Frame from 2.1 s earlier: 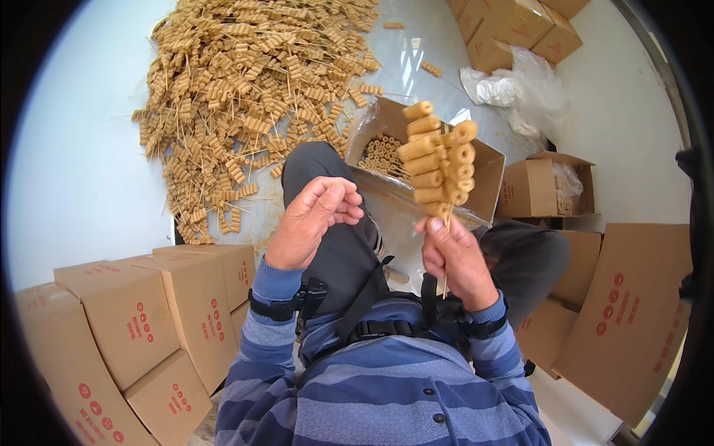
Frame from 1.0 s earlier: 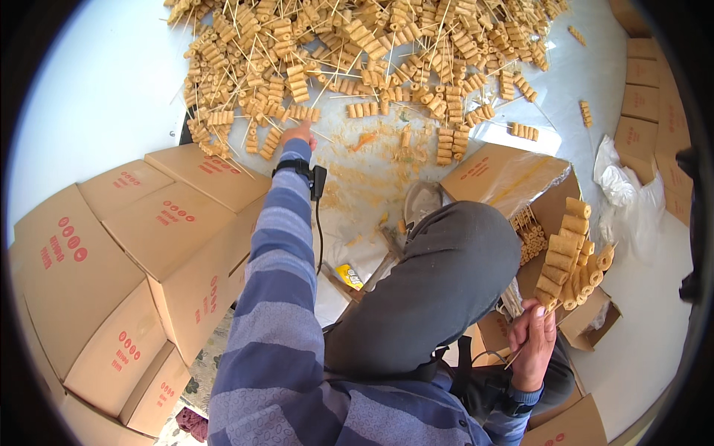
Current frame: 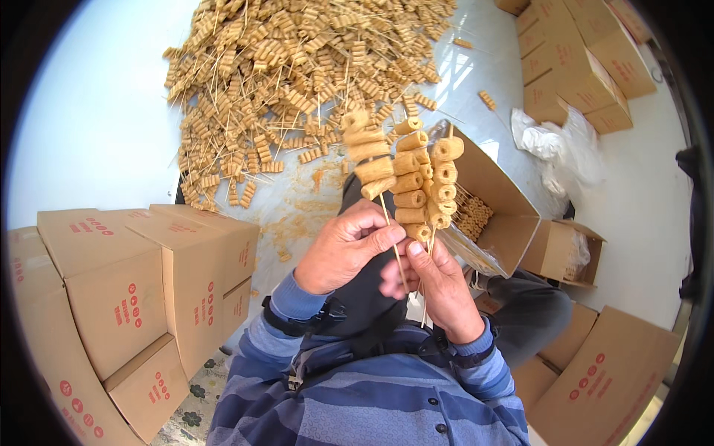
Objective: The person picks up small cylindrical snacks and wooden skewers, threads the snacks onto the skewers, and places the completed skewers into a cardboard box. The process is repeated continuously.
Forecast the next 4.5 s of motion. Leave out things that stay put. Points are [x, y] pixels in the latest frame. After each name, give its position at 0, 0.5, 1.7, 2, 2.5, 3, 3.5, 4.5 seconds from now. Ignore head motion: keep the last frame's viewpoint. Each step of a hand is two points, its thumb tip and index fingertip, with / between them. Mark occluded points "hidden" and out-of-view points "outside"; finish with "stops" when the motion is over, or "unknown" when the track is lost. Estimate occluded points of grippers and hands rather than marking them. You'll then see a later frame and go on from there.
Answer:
bunch of snack skewers: [425, 181] [486, 219] [471, 245] [460, 251] [443, 274] [448, 274] [474, 251] [457, 254]
single skewer of tube snacks: [368, 154] [376, 225] [428, 273] [437, 302] [419, 321] [421, 316] [394, 274] [393, 249]
left hand: [397, 231]/[398, 237] [425, 275]/[426, 274] [408, 237]/[424, 228] [415, 275]/[423, 253] [408, 304]/[427, 269] [418, 298]/[436, 263] [380, 236]/[422, 218] [380, 215]/[411, 190]
right hand: [417, 244]/[398, 249] [464, 285]/[446, 287] [463, 298]/[439, 308] [449, 314]/[427, 320] [436, 332]/[413, 338] [433, 331]/[414, 338] [466, 316]/[439, 330] [452, 309]/[428, 319]

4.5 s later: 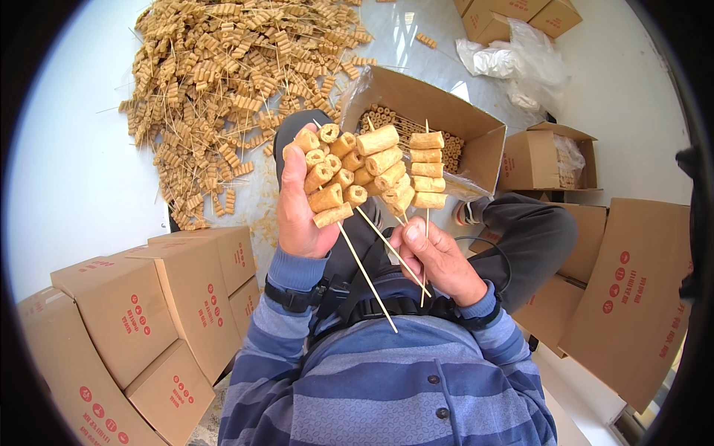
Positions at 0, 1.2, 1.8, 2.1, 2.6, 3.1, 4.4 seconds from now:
bunch of snack skewers: [385, 167] [357, 195] [354, 173] [365, 165] [467, 91] [420, 163] [421, 160]
single skewer of tube snacks: [319, 183] [323, 219] [316, 199] [334, 190] hidden hidden hidden
left hand: [282, 151]/[318, 124] [292, 189]/[348, 153] [279, 172]/[338, 134] [308, 158]/[372, 131] [459, 114]/[473, 79] [411, 176]/[430, 146] [414, 160]/[413, 159]
right hand: [408, 229]/[391, 249] [382, 238]/[369, 235] [392, 214]/[381, 227] [389, 215]/[378, 236] [487, 174]/[483, 162] [517, 150]/[509, 145] [493, 157]/[492, 150]

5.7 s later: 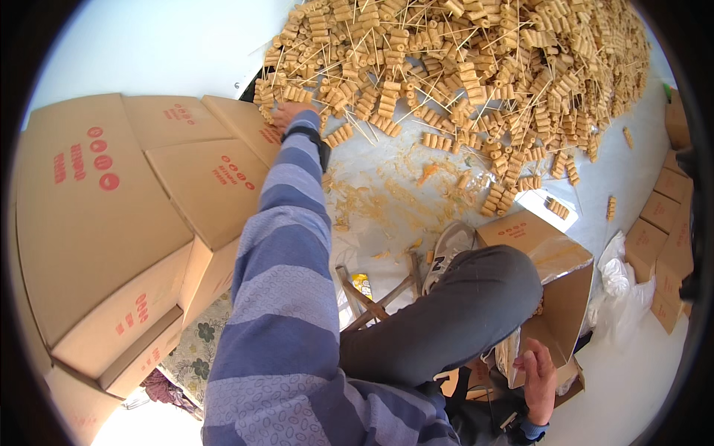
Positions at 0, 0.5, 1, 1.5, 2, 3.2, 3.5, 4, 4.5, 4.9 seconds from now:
large heap of snack skewers: [469, 72] [469, 72] [457, 77] [475, 70] [470, 70] [458, 94] [469, 86] [474, 85] [466, 94] [457, 108]
left hand: [298, 105]/[281, 108] [275, 70]/[254, 75] [299, 74]/[276, 82] [368, 109]/[338, 111] [344, 84]/[332, 95] [323, 61]/[307, 63] [359, 87]/[337, 90] [456, 156]/[440, 142] [305, 78]/[279, 80] [307, 78]/[277, 82]
right hand: [531, 354]/[529, 344] [533, 341]/[528, 341] [537, 355]/[535, 347] [535, 360]/[535, 350] [533, 362]/[533, 354] [533, 352]/[533, 347] [533, 350]/[533, 343] [527, 374]/[528, 366] [527, 367]/[526, 363] [534, 356]/[532, 353]

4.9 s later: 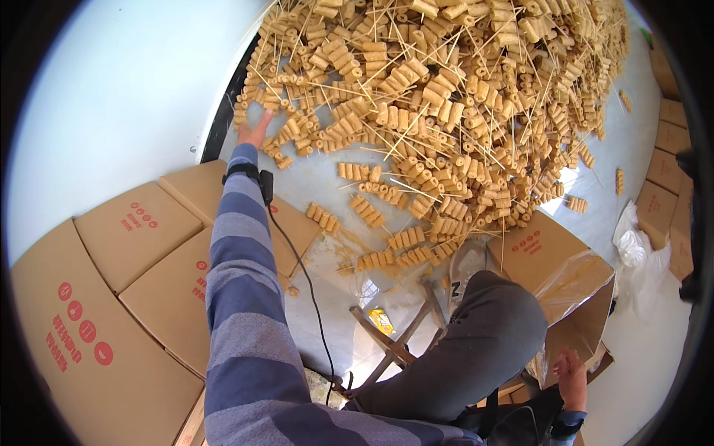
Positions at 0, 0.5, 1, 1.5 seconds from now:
large heap of snack skewers: [446, 106] [454, 100] stops
left hand: [271, 111]/[241, 121] [326, 142]/[329, 132] [377, 194]/[377, 191] [339, 183]/[342, 183]
right hand: [563, 359]/[560, 356] [560, 364]/[559, 358] [558, 371]/[559, 364] [559, 386]/[560, 377]

